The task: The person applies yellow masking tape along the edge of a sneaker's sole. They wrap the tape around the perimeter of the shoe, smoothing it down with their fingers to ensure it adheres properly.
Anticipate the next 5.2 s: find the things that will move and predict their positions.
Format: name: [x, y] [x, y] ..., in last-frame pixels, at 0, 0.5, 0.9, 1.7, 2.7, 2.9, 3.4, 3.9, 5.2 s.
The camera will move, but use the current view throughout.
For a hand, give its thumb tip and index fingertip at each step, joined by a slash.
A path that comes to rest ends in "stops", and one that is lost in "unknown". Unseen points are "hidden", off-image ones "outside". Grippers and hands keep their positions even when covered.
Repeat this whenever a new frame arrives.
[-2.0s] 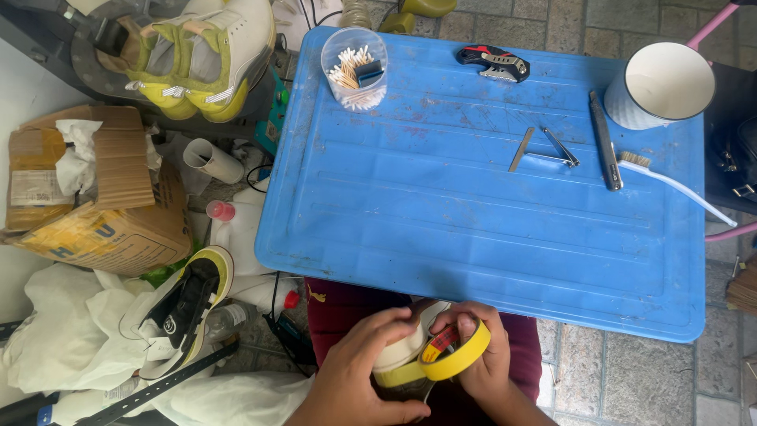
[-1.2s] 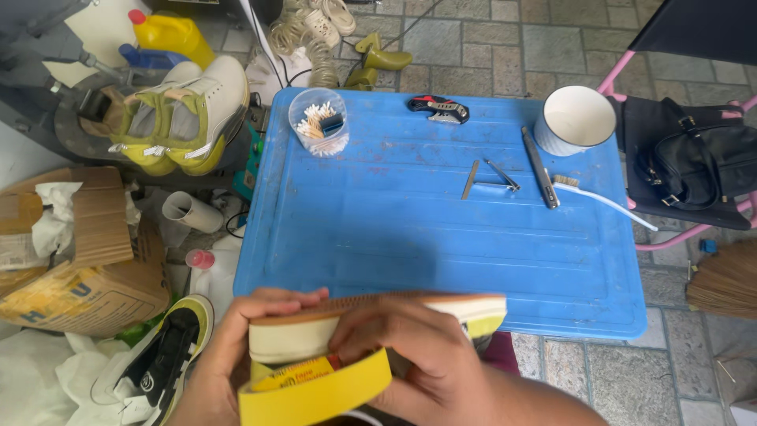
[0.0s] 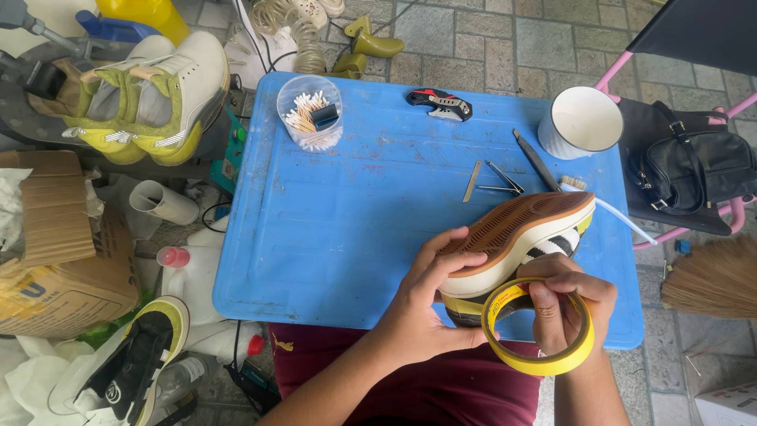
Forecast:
roll of yellow masking tape: [538, 327] [549, 324] [554, 324] [561, 324] [555, 323] [554, 325] [552, 325] [525, 322] [514, 313]
left hand: [490, 337]/[482, 257] [481, 326]/[482, 259] [471, 309]/[482, 260] [463, 304]/[481, 261] [469, 307]/[477, 259] [474, 310]/[478, 260] [473, 313]/[476, 265] [463, 313]/[453, 264] [460, 313]/[454, 263]
right hand: [537, 283]/[565, 279] [550, 279]/[577, 278] [558, 276]/[583, 277] [563, 275]/[590, 279] [559, 276]/[584, 279] [558, 278]/[583, 281] [559, 278]/[586, 281] [534, 281]/[553, 278] [524, 278]/[526, 268]

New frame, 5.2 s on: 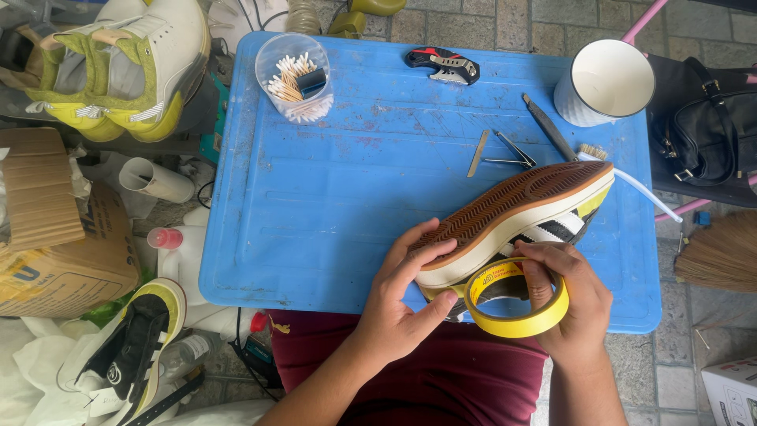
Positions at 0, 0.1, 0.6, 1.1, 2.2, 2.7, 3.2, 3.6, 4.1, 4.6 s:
roll of yellow masking tape: [516, 297] [515, 298] [515, 301] [521, 298] [524, 296] [519, 297] [521, 303] [520, 302] [533, 293] [535, 292]
left hand: [458, 298]/[451, 246] [457, 293]/[451, 244] [454, 293]/[455, 247] [455, 294]/[453, 250] [455, 293]/[454, 251] [462, 285]/[448, 248] [472, 278]/[452, 246] stops
right hand: [527, 260]/[530, 249] [524, 260]/[526, 248] [517, 268]/[525, 256] [527, 263]/[534, 255] [530, 268]/[538, 261] [529, 265]/[538, 262] [507, 273]/[538, 249] [520, 265]/[532, 258] [539, 257]/[551, 252] [545, 253]/[560, 255]

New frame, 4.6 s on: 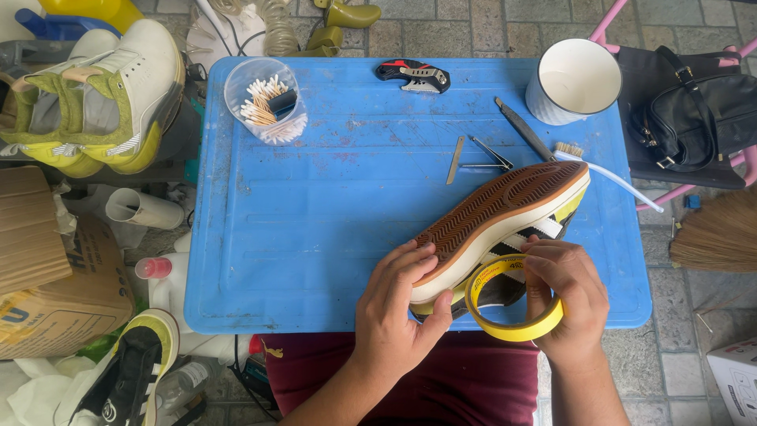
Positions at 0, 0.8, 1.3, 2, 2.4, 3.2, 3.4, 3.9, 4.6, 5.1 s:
black and white sneaker with brown sole: [498, 233] [500, 232] [498, 233] [454, 253] [447, 249] [450, 246] stops
roll of yellow masking tape: [513, 297] [515, 293] [516, 293] [457, 324] [442, 314] [461, 303] [469, 300] [468, 296] [479, 287] [477, 286]
left hand: [447, 291]/[430, 260] [457, 286]/[433, 258] [458, 294]/[436, 245] [395, 296]/[404, 252] [399, 285]/[399, 243] [401, 286]/[401, 245] [401, 283]/[389, 241] [403, 281]/[374, 237] [405, 279]/[374, 237] [409, 278]/[373, 239]
right hand: [521, 258]/[534, 259] [524, 256]/[532, 257] [522, 254]/[538, 253] [451, 288]/[463, 276] [437, 305]/[444, 277] [465, 281]/[489, 279] [477, 279]/[498, 276] [460, 276]/[479, 262] [482, 268]/[494, 261] [479, 271]/[492, 260]

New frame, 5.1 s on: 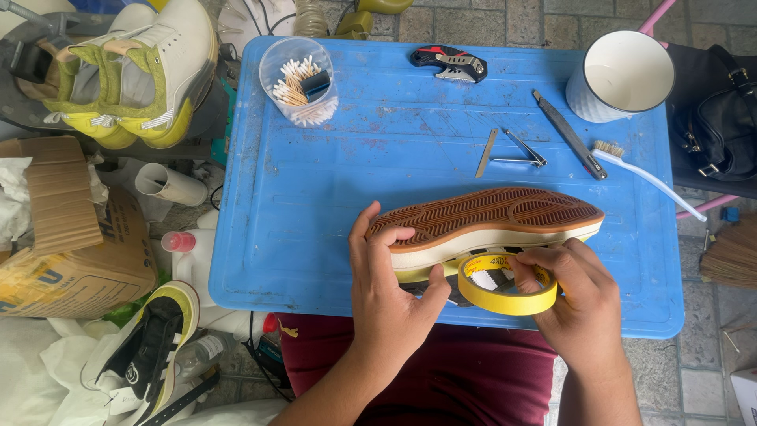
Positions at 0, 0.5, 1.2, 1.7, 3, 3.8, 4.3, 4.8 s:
roll of yellow masking tape: [507, 283] [506, 284] [508, 287] [522, 278] [518, 270] [525, 275] [524, 296] [532, 303]
left hand: [438, 270]/[404, 228] [444, 270]/[408, 231] [449, 274]/[425, 232] [448, 266]/[423, 231] [454, 264]/[425, 233] [456, 266]/[447, 228] [459, 261]/[454, 233] [465, 268]/[459, 245]
right hand: [510, 267]/[525, 257] [509, 267]/[522, 259] [505, 264]/[527, 260] [528, 260]/[545, 254] [531, 262]/[545, 251] [521, 253]/[543, 240] [531, 261]/[558, 266] [546, 271]/[570, 283]

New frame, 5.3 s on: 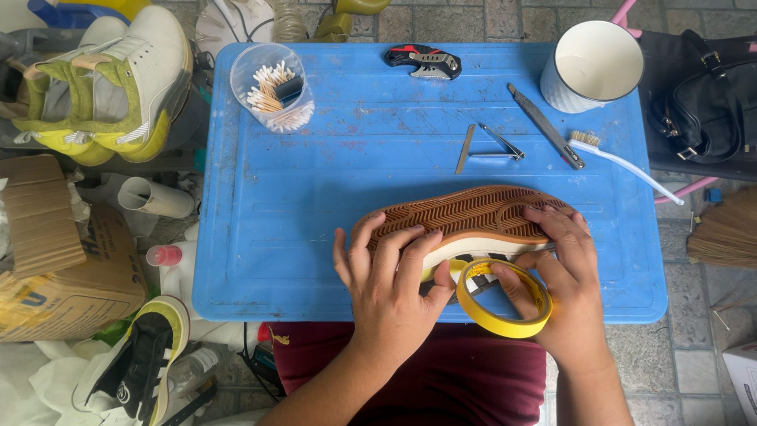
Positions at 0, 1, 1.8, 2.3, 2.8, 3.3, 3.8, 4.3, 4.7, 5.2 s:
roll of yellow masking tape: [504, 297] [511, 293] [519, 299] [513, 291] [510, 289] [506, 285] [508, 291] [507, 291] [528, 292] [517, 286]
left hand: [447, 263]/[435, 238] [450, 270]/[435, 233] [449, 266]/[432, 230] [447, 262]/[432, 232] [446, 260]/[429, 232] [443, 259]/[428, 227] [449, 266]/[430, 227] [452, 256]/[431, 228] [451, 254]/[429, 230] [449, 247]/[426, 228]
right hand: [494, 270]/[520, 264] [515, 261]/[540, 276] [524, 258]/[546, 274] [521, 256]/[542, 269] [518, 254]/[542, 269] [517, 251]/[540, 266] [518, 257]/[539, 274] [518, 257]/[543, 276] [541, 257]/[568, 283] [536, 251]/[560, 286]

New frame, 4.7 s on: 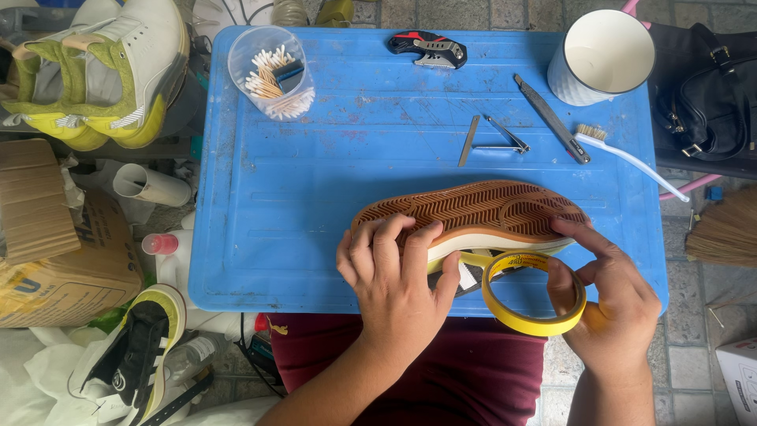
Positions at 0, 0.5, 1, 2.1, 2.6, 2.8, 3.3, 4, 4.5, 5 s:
roll of yellow masking tape: [533, 292] [523, 287] [526, 290] [520, 283] [527, 270] [527, 270] [532, 271] [542, 291] [539, 282] [528, 279]
left hand: [456, 252]/[434, 226] [454, 245]/[431, 225] [459, 261]/[430, 223] [455, 244]/[433, 222] [459, 239]/[429, 225] [457, 246]/[436, 219] [437, 248]/[439, 210] [453, 255]/[437, 206] [452, 246]/[435, 210] [450, 235]/[434, 209]
right hand: [549, 257]/[576, 284] [544, 251]/[567, 288] [548, 252]/[570, 288] [544, 258]/[560, 287] [547, 249]/[565, 274] [544, 245]/[564, 267] [550, 246]/[575, 274] [559, 247]/[582, 268] [563, 247]/[580, 270] [554, 247]/[567, 276]

